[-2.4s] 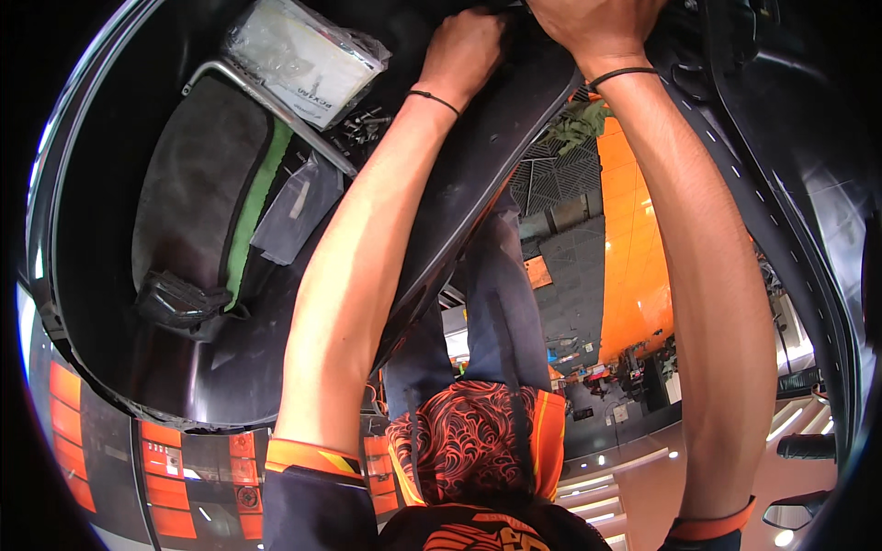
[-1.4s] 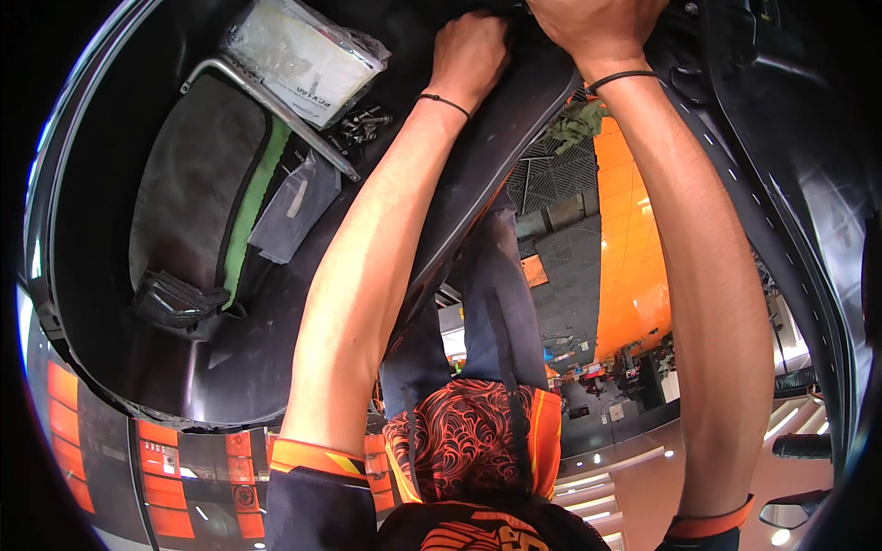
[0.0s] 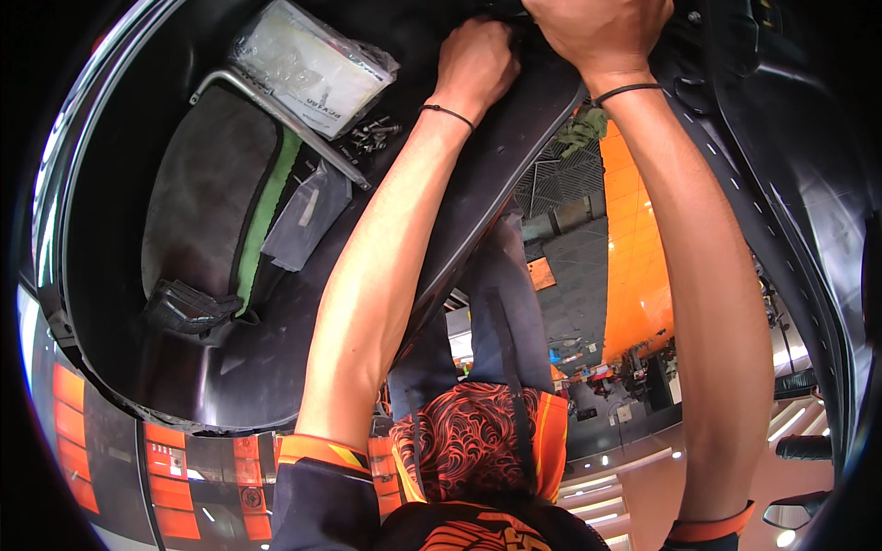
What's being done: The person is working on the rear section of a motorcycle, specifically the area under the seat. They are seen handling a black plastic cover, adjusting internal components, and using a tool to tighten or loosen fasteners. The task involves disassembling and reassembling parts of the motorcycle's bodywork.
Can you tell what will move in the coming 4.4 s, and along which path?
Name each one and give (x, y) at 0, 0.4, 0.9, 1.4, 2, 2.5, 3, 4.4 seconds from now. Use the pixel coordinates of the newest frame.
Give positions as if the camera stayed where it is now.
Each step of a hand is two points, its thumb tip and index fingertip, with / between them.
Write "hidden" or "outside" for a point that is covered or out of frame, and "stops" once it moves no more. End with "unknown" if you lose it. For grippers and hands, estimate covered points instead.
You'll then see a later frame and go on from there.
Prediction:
left hand: (511, 48)/(508, 44) (509, 45)/(509, 46) (469, 80)/(485, 67) (374, 172)/(368, 159) (377, 166)/(363, 158) (389, 155)/(382, 139) (511, 40)/(514, 54) (486, 49)/(488, 45)

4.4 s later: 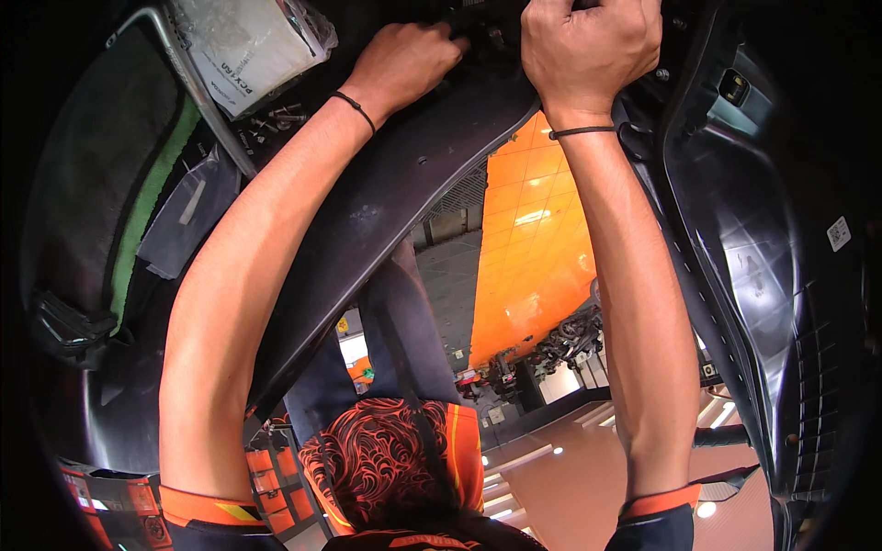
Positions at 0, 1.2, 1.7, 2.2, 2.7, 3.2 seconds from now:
small silver bolt: hidden (486, 47) (496, 55) stops
left hand: (445, 53)/(447, 49) (484, 50)/(486, 42) (489, 56)/(498, 49) stops

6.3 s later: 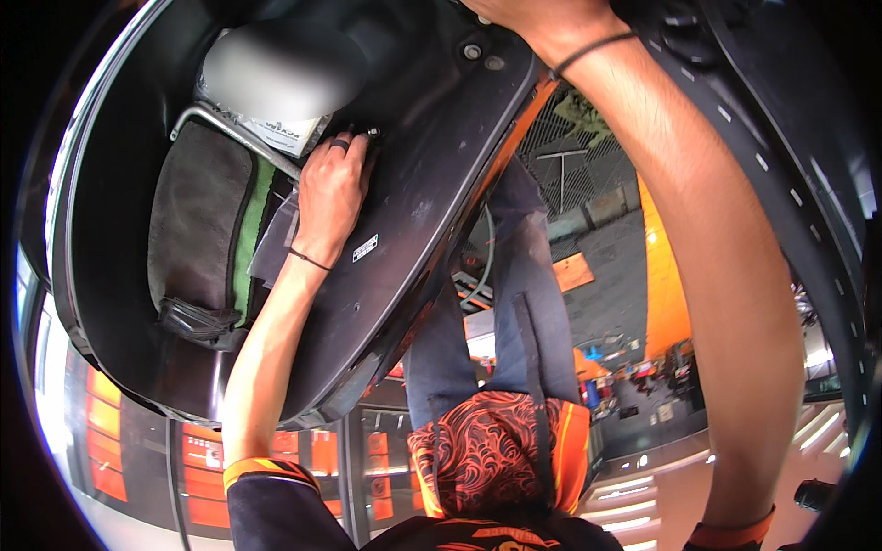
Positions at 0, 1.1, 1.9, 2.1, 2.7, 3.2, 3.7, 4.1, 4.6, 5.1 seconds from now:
small silver bolt: (371, 134) outside hidden hidden hidden hidden hidden hidden hidden hidden
left hand: (367, 156)/(363, 140) outside outside outside outside outside outside outside outside outside

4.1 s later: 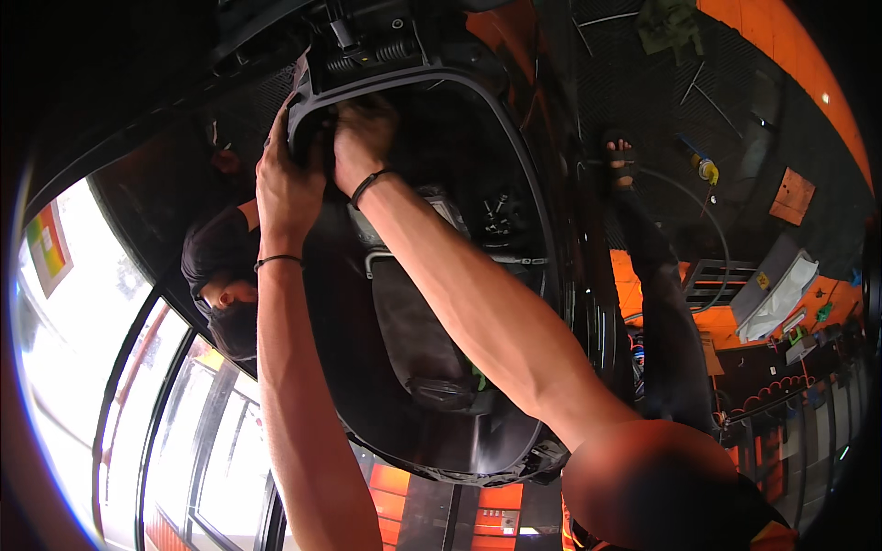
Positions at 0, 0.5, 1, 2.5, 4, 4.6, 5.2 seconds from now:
left hand: (319, 132)/(290, 102) (301, 142)/(277, 112) (309, 138)/(283, 112) (305, 138)/(278, 114) stops
right hand: (335, 97)/(337, 85) (329, 114)/(325, 102) (331, 104)/(330, 92) stops

